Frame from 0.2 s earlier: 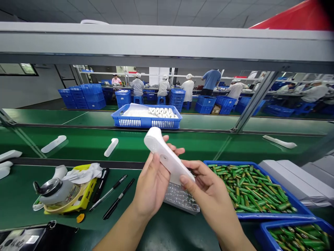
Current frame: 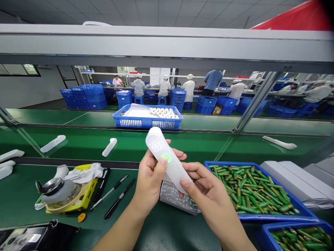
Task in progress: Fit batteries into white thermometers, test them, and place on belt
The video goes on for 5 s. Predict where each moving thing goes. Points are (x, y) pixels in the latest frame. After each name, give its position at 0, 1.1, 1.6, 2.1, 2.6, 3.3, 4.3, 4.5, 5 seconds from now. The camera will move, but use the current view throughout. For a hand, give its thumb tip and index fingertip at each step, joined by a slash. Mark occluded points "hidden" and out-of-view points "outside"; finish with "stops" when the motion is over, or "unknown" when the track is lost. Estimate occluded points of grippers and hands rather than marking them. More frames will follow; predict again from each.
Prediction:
white thermometer: hidden (152, 151) (127, 160) stops
thin wooden stick: hidden (203, 209) (220, 213) (222, 211) (225, 223) hidden hidden hidden hidden
pair of green batteries: hidden hidden hidden hidden (216, 202) (212, 224) hidden hidden hidden
small white battery box: (177, 196) (177, 196) (177, 196) (187, 192) (190, 191) (190, 191) (190, 191) (190, 192) (193, 193)
left hand: (168, 153)/(169, 140) (150, 149)/(148, 147) (197, 195)/(197, 197) (199, 195)/(200, 197) (219, 202)/(211, 193) (208, 224)/(210, 228) (199, 198)/(202, 203) (199, 199)/(202, 203) (201, 190)/(198, 189)
right hand: (181, 175)/(177, 167) (213, 212)/(207, 215) (219, 210)/(218, 214) (220, 210)/(217, 213) (217, 214)/(211, 224) (236, 217)/(234, 231) (235, 188)/(239, 196) (238, 195)/(238, 199) (220, 200)/(222, 215)

